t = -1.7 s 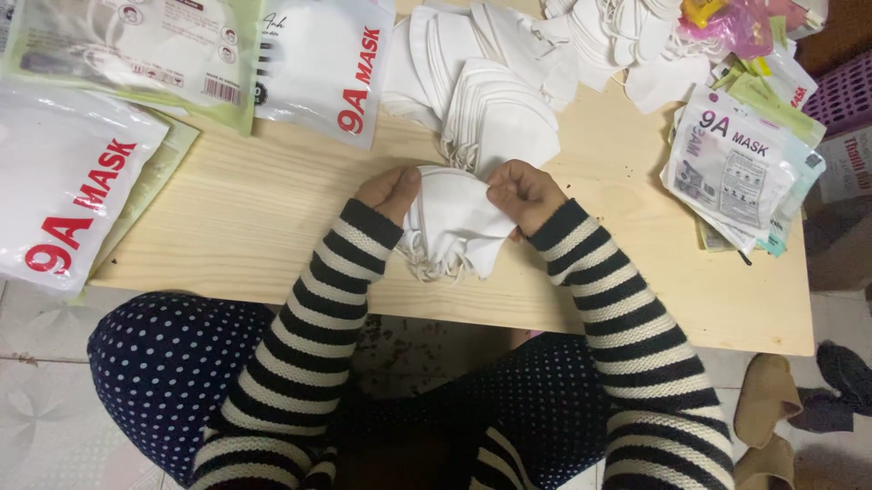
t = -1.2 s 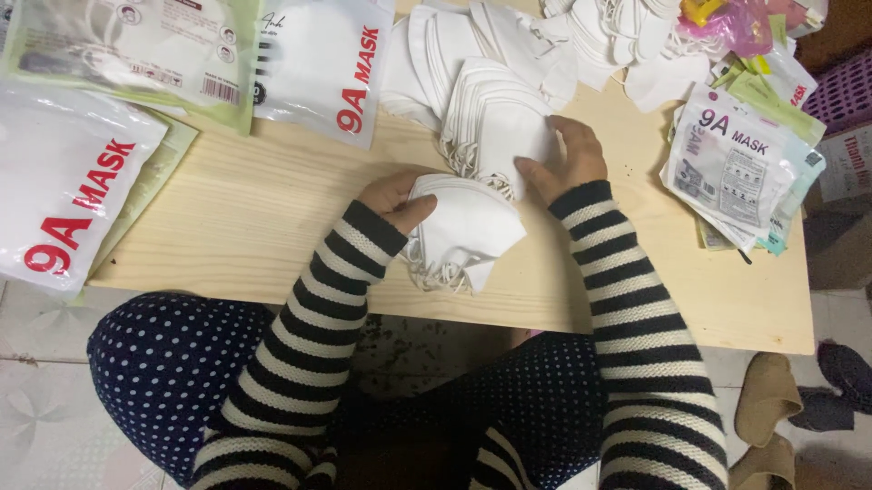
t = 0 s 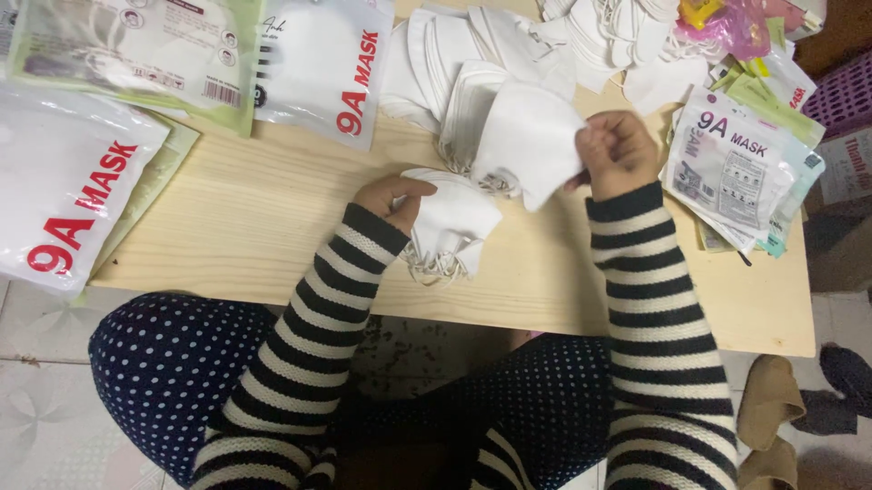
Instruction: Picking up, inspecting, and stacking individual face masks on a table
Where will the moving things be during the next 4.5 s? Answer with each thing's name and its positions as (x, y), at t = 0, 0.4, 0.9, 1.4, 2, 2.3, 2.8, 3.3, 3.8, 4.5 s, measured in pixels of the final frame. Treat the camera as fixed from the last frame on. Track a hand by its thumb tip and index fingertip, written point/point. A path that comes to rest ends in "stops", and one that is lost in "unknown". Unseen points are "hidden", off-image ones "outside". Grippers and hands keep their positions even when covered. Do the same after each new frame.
white face mask: (531, 140) (454, 216) (453, 225) (448, 201) (422, 165) hidden hidden hidden hidden hidden
white face mask: hidden (514, 140) (514, 140) (509, 156) (538, 192) (495, 219) (483, 227) (499, 214) (486, 222) (467, 229)
left hand: (422, 190)/(434, 184) (425, 191)/(426, 198) (420, 195)/(422, 195) (402, 176)/(399, 154) (370, 162)/(384, 146) (427, 189)/(436, 179) (436, 199)/(447, 189) (423, 187)/(433, 176) (416, 191)/(422, 182) (432, 190)/(437, 178)
right hand: (581, 131)/(586, 129) (493, 194)/(494, 188) (508, 152)/(525, 114) (524, 144)/(536, 136) (584, 152)/(592, 141) (515, 186)/(523, 172) (498, 195)/(505, 182) (524, 177)/(531, 166) (500, 187)/(509, 175) (517, 153)/(558, 99)

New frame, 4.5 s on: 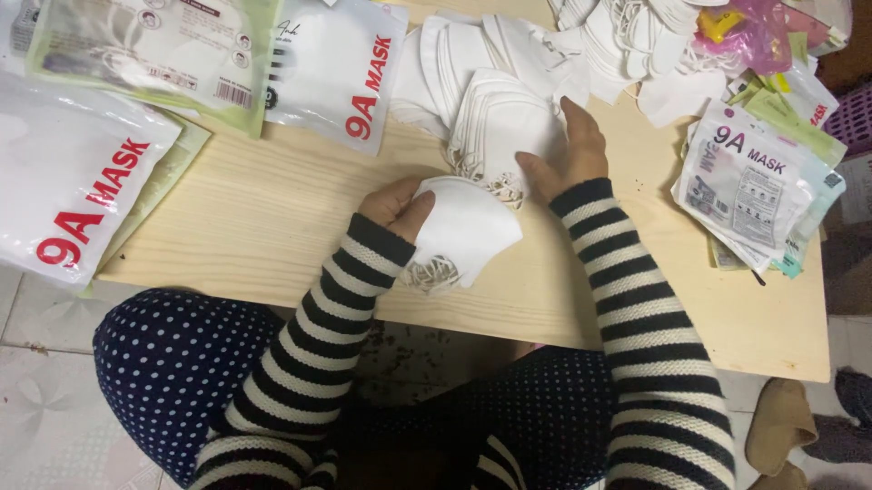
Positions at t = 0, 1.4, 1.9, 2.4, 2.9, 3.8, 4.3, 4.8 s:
white face mask: (520, 139) (463, 223) (464, 229) (464, 229) (464, 229) hidden hidden hidden
white face mask: hidden (518, 133) (518, 133) (518, 133) (541, 139) (462, 224) (454, 226) (454, 226)
right hand: (523, 156)/(567, 103) (495, 200)/(502, 191) (532, 145)/(565, 108) (534, 145)/(558, 115) (587, 129)/(598, 127) (513, 170)/(520, 167) (528, 149)/(565, 109) (566, 136)/(579, 128)

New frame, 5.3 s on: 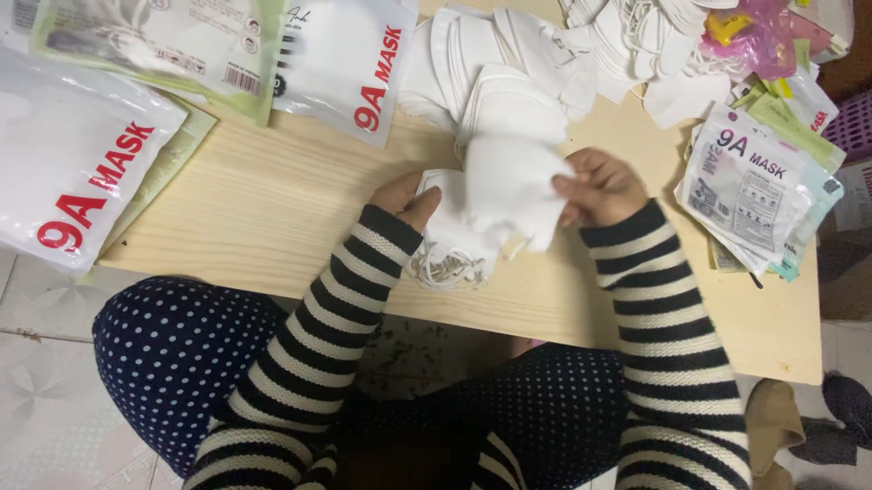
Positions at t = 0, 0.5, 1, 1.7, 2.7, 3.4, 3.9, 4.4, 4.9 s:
white face mask: (515, 188) (469, 213) (471, 213) (471, 213) hidden hidden hidden hidden hidden
white face mask: (522, 117) (522, 117) (522, 117) (542, 133) (472, 213) (476, 212) (463, 194) hidden hidden
white face mask: hidden hidden hidden hidden (515, 120) (531, 125) (568, 90) (478, 199) (484, 206)
left hand: (436, 185)/(441, 181) (445, 191)/(437, 167) (442, 197)/(430, 155) (441, 187)/(452, 184) (440, 186)/(432, 209) (447, 187)/(452, 176) (425, 170)/(433, 195) (422, 171)/(435, 178) (429, 177)/(440, 191)
right hand: (554, 181)/(558, 171) (499, 208)/(512, 205) (533, 149)/(573, 114) (584, 137)/(585, 137) (537, 137)/(571, 104) (586, 122)/(594, 125) (637, 111)/(642, 102) (534, 181)/(534, 172) (544, 144)/(570, 118)

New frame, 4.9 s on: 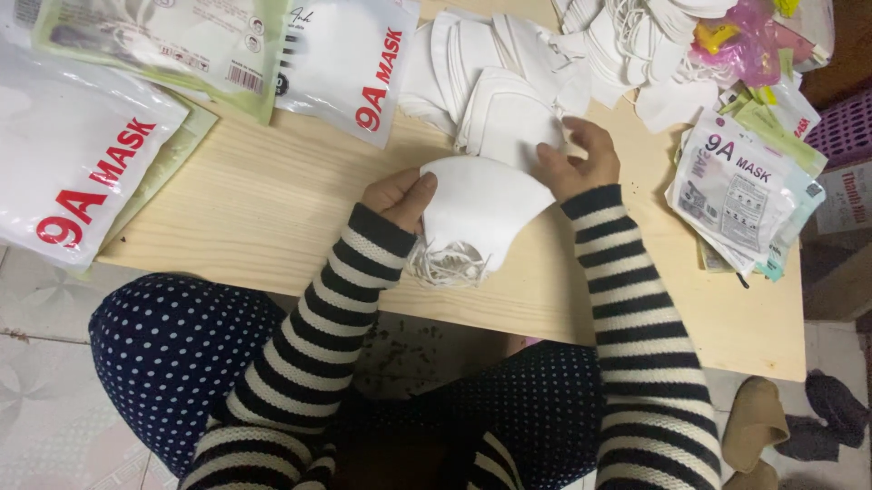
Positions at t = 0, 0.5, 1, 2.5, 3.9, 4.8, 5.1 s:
white face mask: (482, 207) (475, 213) (457, 209) hidden hidden hidden hidden
white face mask: (520, 131) (523, 135) (538, 158) (475, 220) hidden hidden hidden
white face mask: hidden hidden hidden (505, 121) (487, 207) (488, 197) (469, 208)
left hand: (429, 179)/(439, 192) (437, 174)/(444, 186) (427, 181)/(437, 191) (447, 186)/(448, 179) (419, 161)/(439, 172) (418, 170)/(430, 181) (431, 174)/(432, 179)
right hand: (540, 148)/(566, 122) (551, 140)/(565, 130) (579, 149)/(580, 143) (537, 134)/(553, 127) (533, 197)/(534, 192) (535, 190)/(534, 186) (509, 207)/(514, 200)

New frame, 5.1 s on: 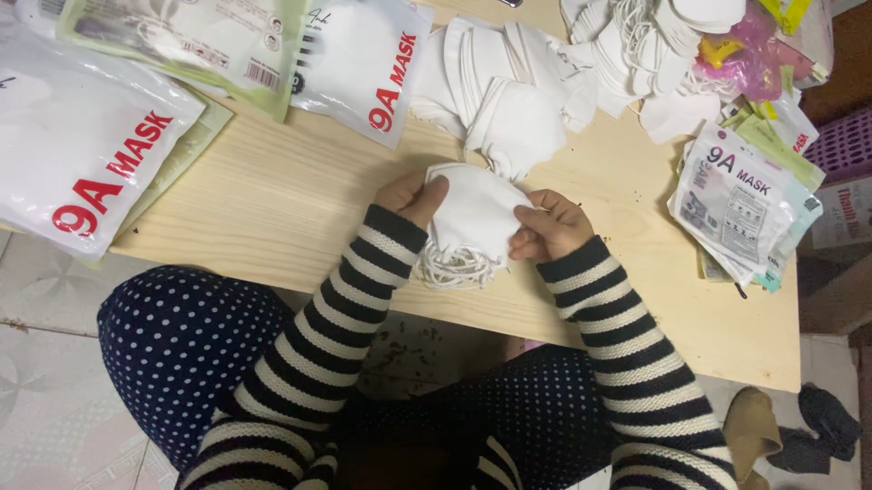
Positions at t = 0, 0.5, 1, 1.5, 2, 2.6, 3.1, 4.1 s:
white face mask: (526, 125) (526, 125) (526, 125) (564, 115) (481, 216) (473, 221) stops
white face mask: hidden hidden hidden hidden (511, 122) (511, 122) (514, 123) (530, 194)
right hand: (517, 213)/(522, 206) (538, 152)/(583, 119) (523, 154)/(572, 115) (603, 123)/(609, 121) (509, 207)/(513, 205) (537, 152)/(556, 137) (548, 143)/(563, 141) (577, 201)/(581, 179)

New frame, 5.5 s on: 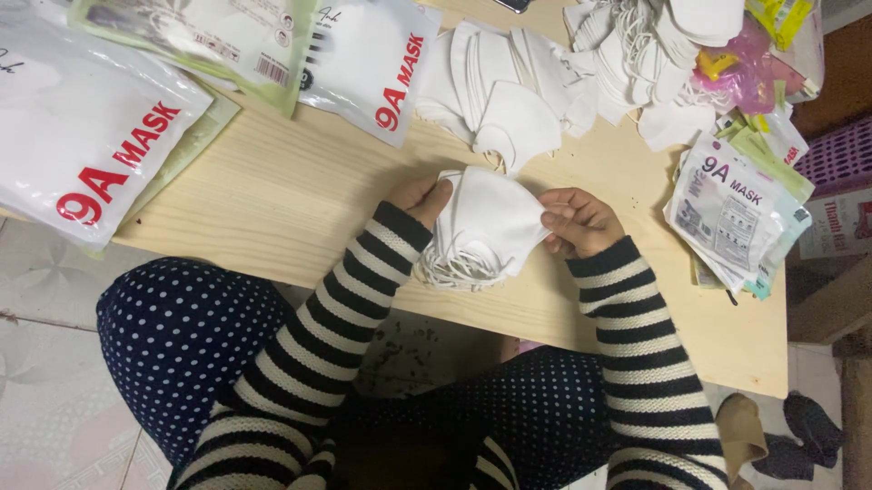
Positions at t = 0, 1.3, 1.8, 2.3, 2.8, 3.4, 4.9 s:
white face mask: (519, 124) (518, 124) (554, 150) (487, 212) stops
white face mask: hidden hidden hidden (549, 80) (544, 70) (641, 103) (593, 184)
left hand: (452, 183)/(453, 183) (461, 194)/(452, 181) (456, 201)/(461, 190) (458, 191)/(457, 197) (456, 196)/(454, 196) (451, 198)/(454, 198) (460, 189)/(463, 189)
right hand: (542, 221)/(545, 201) (538, 146)/(579, 127) (597, 159)/(597, 158) (525, 207)/(529, 204) (532, 117)/(558, 73) (673, 119)/(696, 95) (557, 208)/(577, 167)

